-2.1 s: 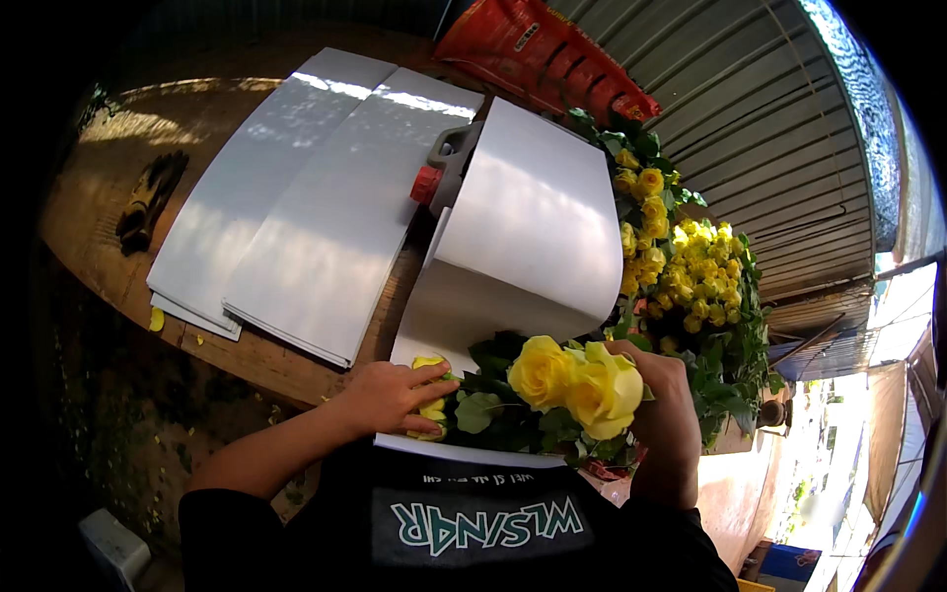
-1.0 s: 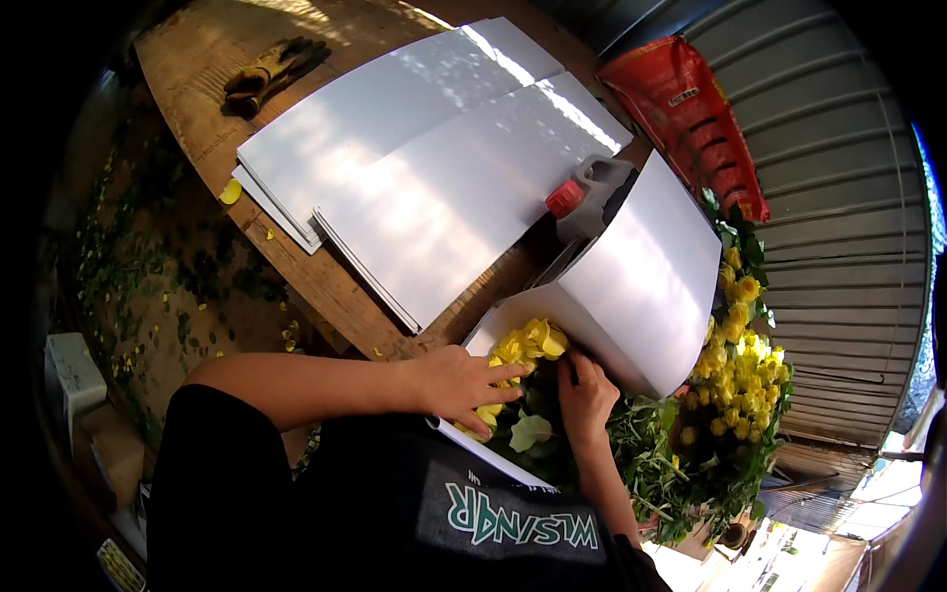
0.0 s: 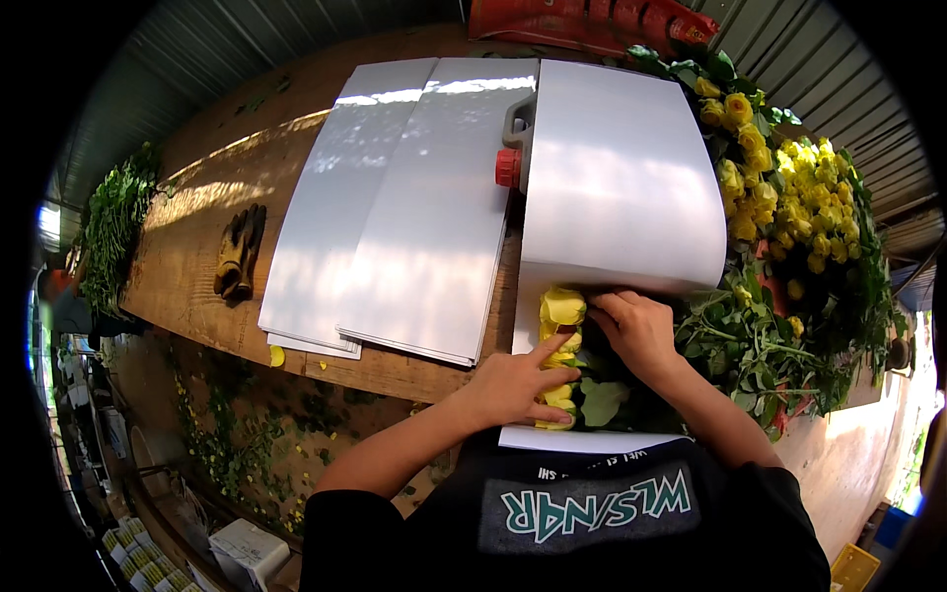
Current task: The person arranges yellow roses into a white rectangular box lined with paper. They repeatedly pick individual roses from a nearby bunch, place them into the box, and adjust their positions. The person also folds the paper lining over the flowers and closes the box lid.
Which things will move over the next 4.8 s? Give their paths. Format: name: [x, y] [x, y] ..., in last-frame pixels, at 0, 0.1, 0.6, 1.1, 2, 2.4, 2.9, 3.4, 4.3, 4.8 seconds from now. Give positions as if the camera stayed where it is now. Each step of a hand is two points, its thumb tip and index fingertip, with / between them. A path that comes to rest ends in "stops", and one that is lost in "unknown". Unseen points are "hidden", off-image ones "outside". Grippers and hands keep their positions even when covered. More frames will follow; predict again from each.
white corrugated wrapping sheet: [616, 222] [616, 222] [616, 222] [616, 222] [616, 222] [616, 222] [721, 183] [628, 363] [673, 361] [592, 447]
left hand: [566, 422]/[570, 376] [566, 423]/[570, 376] [566, 414]/[576, 357] [568, 347]/[574, 338] [569, 391]/[579, 343] [563, 419]/[579, 339] [574, 412]/[590, 337] [573, 399]/[569, 360] [595, 410]/[587, 390] [587, 477]/[575, 426]
right hand: [594, 314]/[598, 307] [594, 315]/[596, 306] [598, 328]/[597, 319] [601, 328]/[601, 323] [577, 427]/[592, 410] [627, 319]/[631, 289] [731, 235]/[685, 197] [597, 351]/[577, 289] [584, 334]/[570, 302] [556, 366]/[553, 302]

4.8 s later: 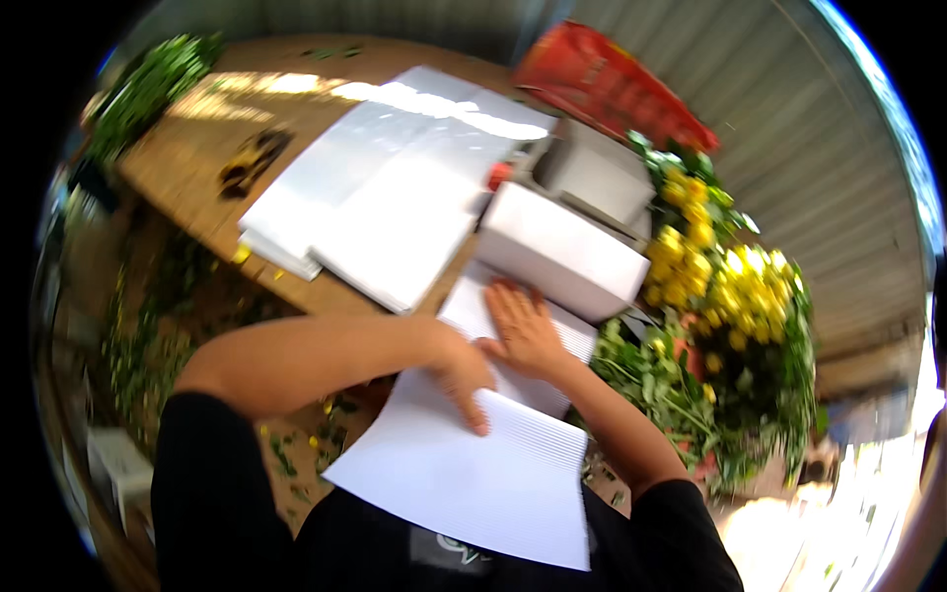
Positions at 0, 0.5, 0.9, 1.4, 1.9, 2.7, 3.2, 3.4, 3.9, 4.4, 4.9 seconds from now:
white corrugated wrapping sheet: [488, 437] [471, 359] [472, 347] [478, 346] [495, 343] [481, 343] [487, 326] [502, 326] stops
pair of yellow roses: hidden [761, 368] [716, 367] [718, 395] [787, 478] [489, 313] [481, 338] [469, 349] [463, 350] [492, 326] [512, 331]
single yellow rose: hidden hidden hidden hidden hidden hidden hidden hidden hidden [744, 324] [757, 340]
left hand: [479, 433]/[479, 398] [439, 402]/[463, 395] [427, 408]/[457, 397] [430, 406]/[461, 396] [457, 413]/[467, 399] [486, 418]/[481, 418] [488, 424]/[480, 425] [483, 418]/[487, 406] [480, 414]/[482, 402] [464, 416]/[468, 388] [447, 414]/[460, 387]
right hand: [477, 343]/[492, 289] [590, 465]/[582, 457] [714, 380]/[722, 377] [719, 411]/[721, 408] [809, 445]/[795, 438] [511, 361]/[526, 310] [511, 384]/[517, 339] [509, 385]/[507, 350] [505, 387]/[498, 365] [663, 308]/[663, 307] [751, 358]/[755, 355]

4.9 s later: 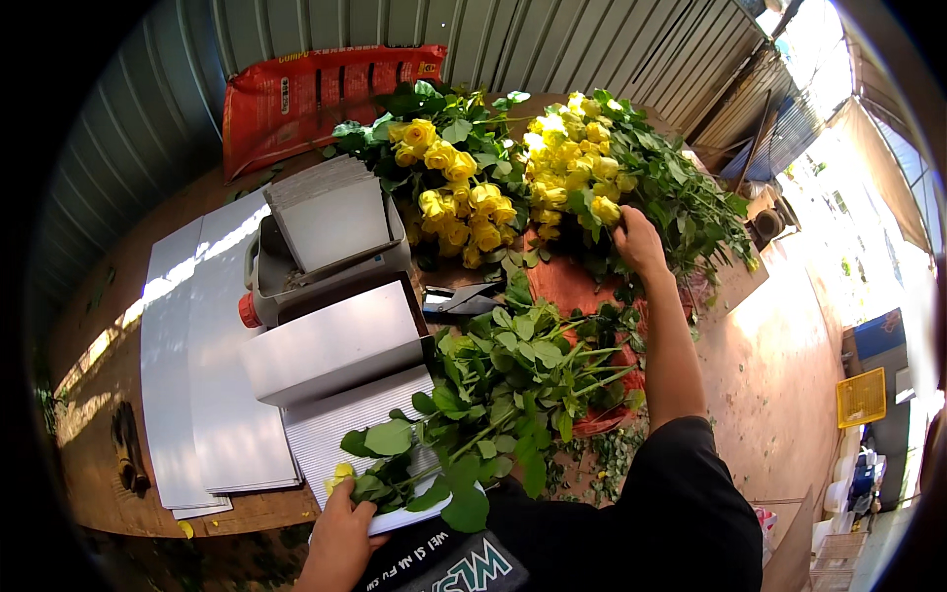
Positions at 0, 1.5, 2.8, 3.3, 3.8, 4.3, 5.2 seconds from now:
pair of yellow roses: [340, 480] [374, 471] hidden [354, 493] [349, 490] [343, 471] [342, 470]
single yellow rose: [605, 210] [336, 516] hidden hidden hidden hidden hidden
pair of yellow roses: hidden hidden [598, 178] [623, 190] [615, 202] [677, 217] [689, 197]
left hand: [384, 540]/[371, 515] [365, 464]/[371, 454] [365, 511]/[359, 483] stops
right hand: [614, 227]/[617, 220] [394, 495]/[403, 485] [379, 453]/[376, 445] [639, 205]/[642, 195] [635, 211]/[629, 195] [674, 223]/[672, 215] [687, 200]/[691, 184]

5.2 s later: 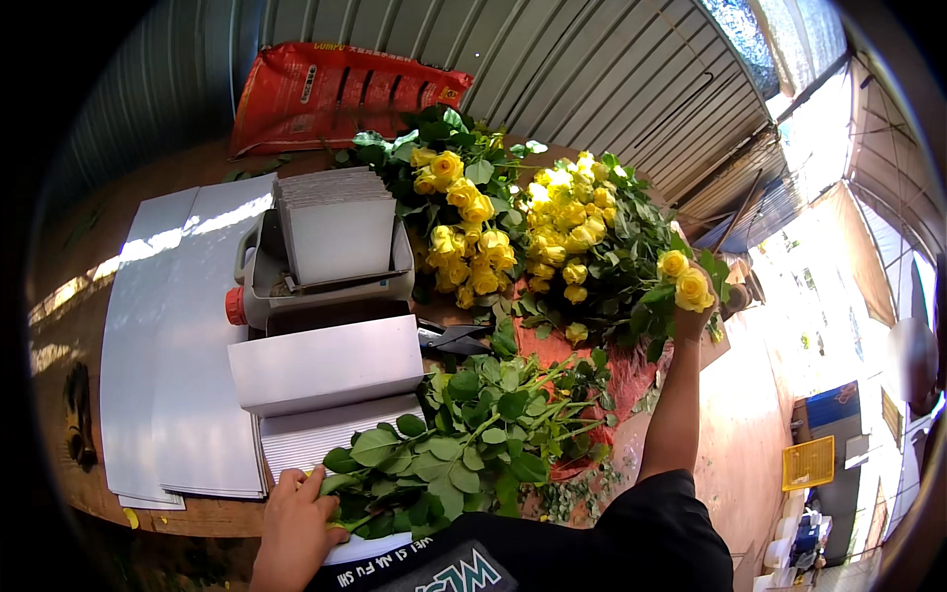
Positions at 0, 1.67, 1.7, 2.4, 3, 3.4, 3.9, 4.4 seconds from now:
pair of yellow roses: [318, 491] [308, 495] [312, 494] [314, 495] [311, 494] [322, 490] [331, 507] [330, 509]
single yellow rose: hidden [332, 528] [335, 527] [343, 523] [338, 525] [343, 521] [363, 520] [363, 520]
pair of yellow roses: [685, 280] [272, 476] [267, 474] [284, 452] [278, 458] [277, 454] [280, 476] [262, 486]
left hand: [343, 540]/[334, 505] [358, 513]/[348, 492] [363, 514]/[351, 492] [370, 502]/[356, 479] [369, 509]/[360, 495] [418, 527]/[373, 510] [431, 536]/[376, 504] [428, 532]/[377, 502]
right hand: [678, 279]/[684, 265] [394, 420]/[368, 397] [377, 422]/[354, 400] [367, 434]/[346, 392] [357, 441]/[342, 402] [363, 428]/[342, 397] [374, 449]/[342, 422] [369, 462]/[342, 425]

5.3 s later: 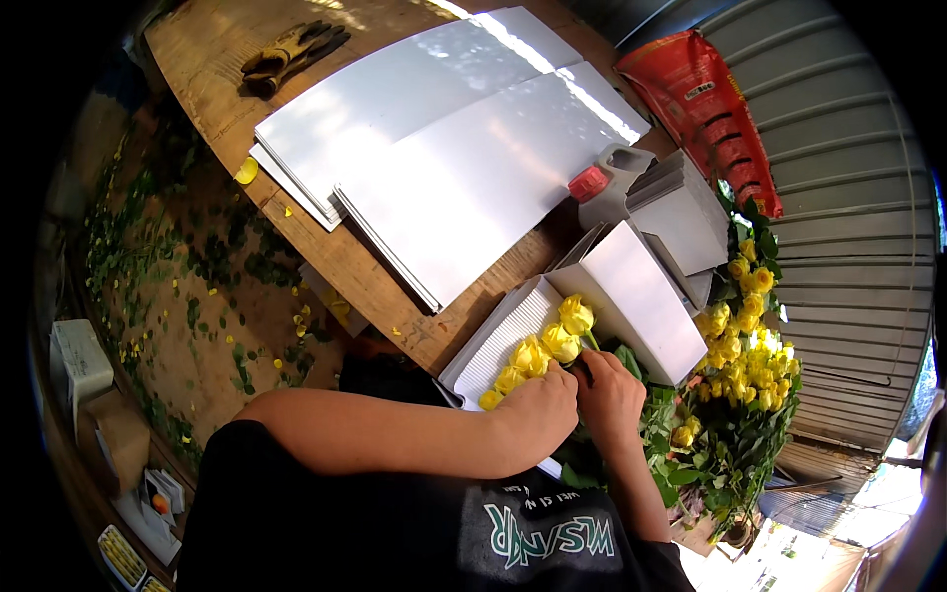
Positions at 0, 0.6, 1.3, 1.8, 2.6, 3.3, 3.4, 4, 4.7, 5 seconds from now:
white corrugated wrapping sheet: [518, 343] [518, 343] [518, 343] [518, 343] [518, 343] [550, 538] [567, 417] [557, 365] [550, 344] [530, 332]
pair of yellow roses: [521, 367] [528, 351] [532, 380] [532, 380] [534, 385] [528, 349] hidden hidden hidden hidden
single yellow rose: [493, 400] [493, 400] [493, 400] [493, 400] [491, 411] [503, 344] hidden hidden hidden hidden
pair of yellow roses: [568, 329] [561, 323] [560, 323] [547, 329] [556, 330] [555, 303] hidden hidden hidden hidden
pair of yellow roses: hidden hidden hidden hidden hidden hidden hidden hidden [730, 404] [673, 432]
left hand: [539, 411]/[546, 388] [543, 395]/[546, 383] [545, 362]/[557, 353] [539, 354]/[547, 347] [491, 420]/[547, 354] [494, 353]/[546, 315] [512, 335]/[543, 310] [501, 341]/[521, 327] [464, 436]/[525, 413] [437, 428]/[504, 402]
right hand: [580, 366]/[585, 354] [573, 372]/[572, 349] [583, 348]/[580, 329] [560, 403]/[564, 395] [521, 427]/[525, 420] outside/[698, 553] [639, 519]/[716, 467] [600, 395]/[620, 402] [687, 406]/[683, 407] [683, 430]/[684, 431]

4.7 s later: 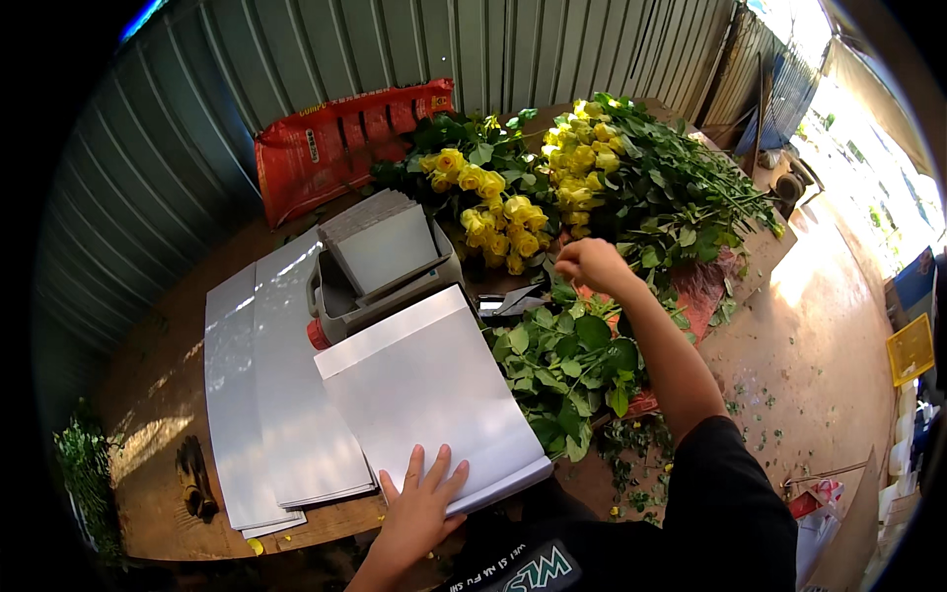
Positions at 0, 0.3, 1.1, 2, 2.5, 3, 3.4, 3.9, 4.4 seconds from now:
white corrugated wrapping sheet: [432, 414] [422, 422] [417, 422] [423, 410] [422, 394] stops
pair of yellow roses: [577, 222] [615, 275] [644, 207] [479, 437] [412, 470] [408, 463] [406, 470] [405, 478] [393, 464]
single yellow rose: hidden hidden hidden hidden hidden [682, 214] [651, 179] [442, 493] [434, 494]
left hand: [461, 520]/[463, 468] [448, 534]/[450, 479] [441, 536]/[451, 478] [410, 480]/[428, 437] [434, 484]/[431, 452] [435, 502]/[436, 476] [428, 491]/[433, 469] [439, 467]/[444, 449] [455, 486]/[443, 466]
right hand: [558, 279]/[563, 281] [623, 258]/[624, 258] [665, 216]/[658, 207] [535, 404]/[519, 379] [579, 280]/[572, 274] [684, 218]/[675, 205] [675, 190]/[661, 173] [470, 473]/[463, 471] [475, 466]/[464, 466]

